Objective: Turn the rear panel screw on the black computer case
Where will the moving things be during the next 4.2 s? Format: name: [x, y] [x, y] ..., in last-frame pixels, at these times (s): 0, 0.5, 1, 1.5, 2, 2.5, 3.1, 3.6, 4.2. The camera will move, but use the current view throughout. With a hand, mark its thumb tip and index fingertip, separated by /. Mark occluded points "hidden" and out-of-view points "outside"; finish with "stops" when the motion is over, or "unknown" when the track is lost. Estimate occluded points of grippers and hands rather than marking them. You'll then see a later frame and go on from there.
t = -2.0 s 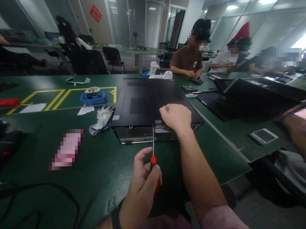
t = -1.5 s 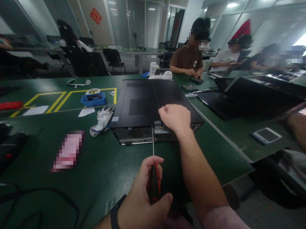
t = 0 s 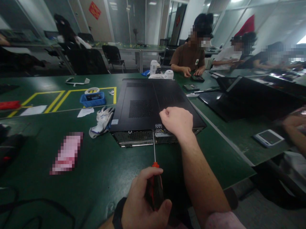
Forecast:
left hand: [166, 199]/[159, 171] [163, 201]/[164, 179] [166, 196]/[159, 171] [163, 200]/[164, 176] [173, 208]/[164, 168] [170, 200]/[164, 173] [163, 196]/[165, 178] [162, 197]/[164, 176] [160, 190]/[159, 177]

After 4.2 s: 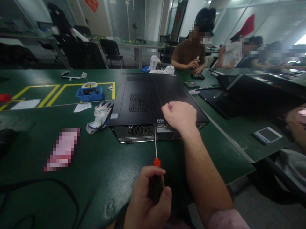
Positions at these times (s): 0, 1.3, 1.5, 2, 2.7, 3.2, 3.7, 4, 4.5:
left hand: [162, 187]/[161, 173] [167, 186]/[171, 176] [165, 184]/[169, 176] [164, 185]/[169, 179] [163, 178]/[152, 160] [155, 163]/[163, 183] [164, 163]/[162, 176] [162, 161]/[165, 178] [163, 163]/[165, 182]
right hand: [167, 105]/[168, 112] [167, 105]/[167, 113] [167, 105]/[169, 114] [162, 133]/[173, 150] [150, 141]/[160, 155] [151, 142]/[160, 155] [167, 121]/[179, 139] [166, 94]/[179, 113] [160, 95]/[170, 110]

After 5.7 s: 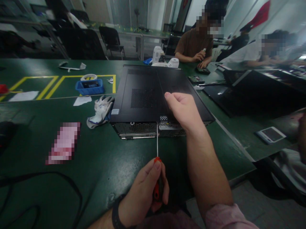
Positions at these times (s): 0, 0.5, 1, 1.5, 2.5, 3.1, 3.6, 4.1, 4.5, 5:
left hand: [160, 159]/[164, 177] [163, 165]/[168, 179] [161, 162]/[168, 177] [168, 168]/[168, 178] [164, 164]/[168, 178] [166, 167]/[168, 178] [159, 163]/[170, 181] [164, 164]/[167, 178] [167, 170]/[172, 179] [163, 165]/[170, 177]

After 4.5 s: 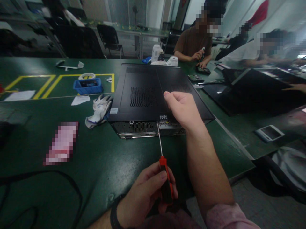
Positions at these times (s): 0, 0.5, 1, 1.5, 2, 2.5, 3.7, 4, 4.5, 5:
left hand: [167, 169]/[173, 179] [163, 164]/[170, 177] [171, 174]/[171, 180] [166, 167]/[171, 184] [169, 170]/[171, 179] [171, 174]/[175, 180] [172, 167]/[169, 182] [170, 165]/[166, 181] [165, 166]/[171, 179] [161, 163]/[170, 177]

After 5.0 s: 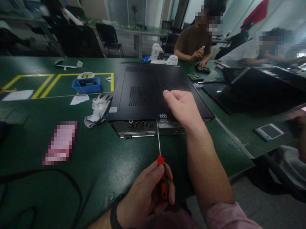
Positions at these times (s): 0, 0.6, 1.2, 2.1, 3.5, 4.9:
left hand: [161, 162]/[170, 176] [169, 171]/[169, 177] [167, 176]/[174, 183] [163, 172]/[172, 179] [160, 168]/[168, 177] [170, 175]/[176, 179]

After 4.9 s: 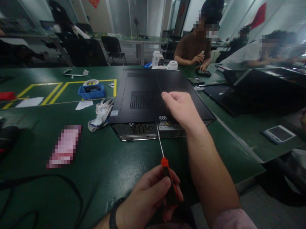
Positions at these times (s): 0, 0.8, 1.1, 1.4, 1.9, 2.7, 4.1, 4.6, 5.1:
left hand: [170, 178]/[177, 183] [169, 168]/[169, 183] [163, 169]/[174, 182] [170, 170]/[171, 180] [164, 172]/[174, 181] [170, 178]/[178, 180] [172, 177]/[174, 182] [172, 177]/[175, 179] [179, 188]/[176, 186]

